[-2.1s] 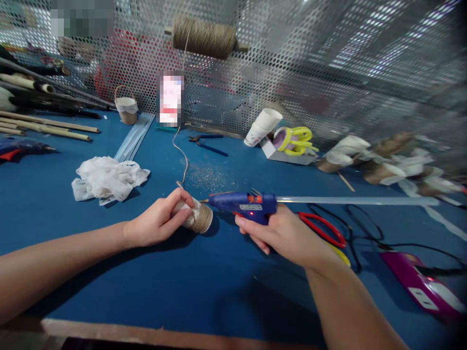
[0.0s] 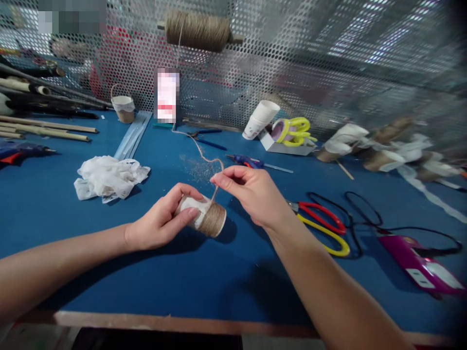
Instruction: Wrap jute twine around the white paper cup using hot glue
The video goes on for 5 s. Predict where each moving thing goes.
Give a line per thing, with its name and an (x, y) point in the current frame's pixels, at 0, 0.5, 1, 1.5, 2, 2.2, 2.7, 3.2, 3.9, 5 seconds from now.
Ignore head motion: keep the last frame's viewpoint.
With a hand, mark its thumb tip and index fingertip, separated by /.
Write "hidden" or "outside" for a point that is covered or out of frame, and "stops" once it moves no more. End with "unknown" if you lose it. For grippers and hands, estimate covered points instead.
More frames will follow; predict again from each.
white paper cup partly wrapped in twine: (204, 216) (205, 218) (206, 217) (206, 217) (203, 197) (201, 194) (199, 198) (194, 200) stops
blue hot glue gun: (248, 162) (248, 162) (248, 162) (248, 162) (248, 162) (248, 162) (248, 162) (248, 162) (248, 162) (267, 160)
strand of jute twine: (217, 163) (210, 167) (199, 171) (192, 171) (185, 156) stops
left hand: (195, 210)/(199, 201) (195, 212)/(200, 203) (194, 216)/(198, 208) (192, 219)/(198, 209) (186, 191)/(191, 180) (177, 173)/(178, 178) (195, 193)/(195, 194) (196, 193)/(196, 195) (193, 194)/(192, 198) (195, 194)/(194, 199)
right hand: (211, 176)/(213, 182) (207, 181)/(209, 188) (201, 189)/(204, 197) (201, 186)/(199, 196) (212, 198)/(210, 188) (210, 200)/(212, 183) (206, 204)/(206, 188) (201, 212)/(202, 191) (196, 219)/(198, 197) (258, 171)/(262, 177)

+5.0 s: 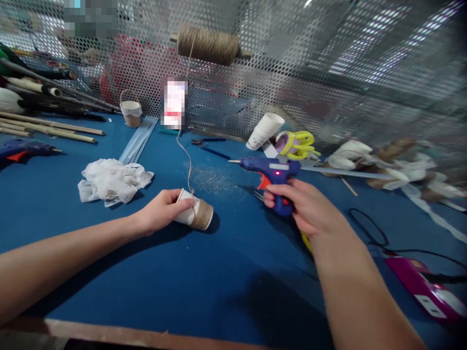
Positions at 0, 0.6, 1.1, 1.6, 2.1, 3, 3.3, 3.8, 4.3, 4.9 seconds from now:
blue hot glue gun: (271, 172) (254, 221) (251, 228) (251, 227) (251, 225) (255, 223) (255, 223) (254, 224) (254, 223) (251, 233)
right hand: (263, 183)/(266, 189) (244, 238)/(238, 237) (242, 231)/(240, 240) (242, 236)/(242, 240) (242, 229)/(241, 240) (246, 228)/(244, 240) (243, 234)/(249, 241) (244, 235)/(247, 242) (244, 235)/(248, 243) (245, 239)/(242, 249)

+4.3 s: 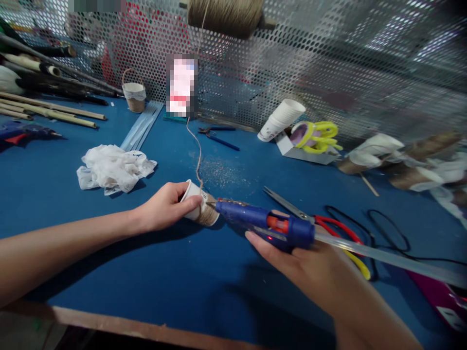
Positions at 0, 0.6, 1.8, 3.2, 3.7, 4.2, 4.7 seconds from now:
blue hot glue gun: (266, 223) (262, 233) (269, 221) (272, 225) (270, 231) stops
left hand: (202, 199)/(203, 205) (202, 198)/(201, 205) (201, 205)/(201, 213) stops
right hand: (254, 234)/(258, 243) (254, 239)/(249, 249) (259, 234)/(257, 248) (259, 234)/(262, 253) (260, 239)/(258, 252) stops

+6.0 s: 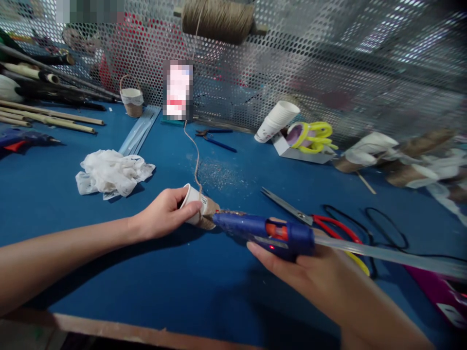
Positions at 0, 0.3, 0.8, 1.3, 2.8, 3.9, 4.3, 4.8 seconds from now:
white paper cup partly wrapped in twine: (199, 208) (199, 210) (200, 212) (200, 212) (206, 219) (207, 223) (209, 222) (208, 219)
blue hot glue gun: (264, 232) (272, 228) (272, 222) (269, 221) (272, 176) stops
strand of jute twine: (198, 158) (198, 158) (198, 158) (198, 158) (198, 163) (225, 162) (217, 165) (212, 165)
left hand: (201, 203)/(199, 212) (201, 208)/(201, 214) (199, 213)/(200, 218) (199, 214)/(199, 218) (201, 220)/(195, 227) (207, 215)/(210, 220) (205, 217)/(208, 221) (200, 222)/(198, 229)
right hand: (254, 241)/(256, 254) (257, 240)/(255, 250) (259, 238)/(257, 250) (277, 243)/(244, 238) (202, 179)/(194, 191) (218, 183)/(218, 189) (212, 187)/(212, 196) (209, 190)/(210, 199)

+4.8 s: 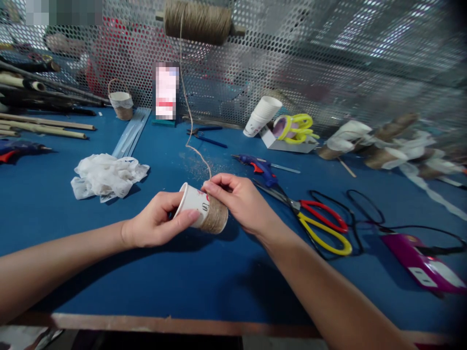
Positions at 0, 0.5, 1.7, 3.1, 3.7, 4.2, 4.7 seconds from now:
white paper cup partly wrapped in twine: (203, 210) (200, 205) (195, 203) (197, 200) (193, 197) stops
blue hot glue gun: (258, 166) (258, 166) (258, 166) (254, 159) (270, 143) (259, 193) (252, 204)
strand of jute twine: (204, 160) (192, 159) (186, 156) (178, 155) stops
left hand: (196, 214)/(194, 220) (193, 220)/(193, 223) (199, 212)/(195, 207) (197, 210)/(197, 206) (195, 206)/(193, 200) (197, 208)/(197, 201) (196, 205)/(196, 198)
right hand: (202, 184)/(204, 193) (203, 181)/(201, 191) (198, 185)/(196, 188) (249, 155)/(248, 153) (254, 157)/(257, 161) (241, 206)/(248, 217) (240, 221)/(243, 227)

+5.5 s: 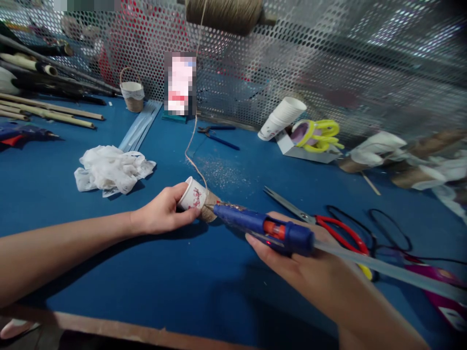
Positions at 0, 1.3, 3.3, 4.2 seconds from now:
blue hot glue gun: (263, 229) (271, 211) (272, 212) (271, 220)
left hand: (201, 212)/(203, 204) (198, 216)/(202, 215) (198, 217)/(201, 217) (198, 215)/(203, 209)
right hand: (250, 236)/(253, 244) (262, 224)/(277, 250) (258, 224)/(290, 262) (258, 232)/(256, 245)

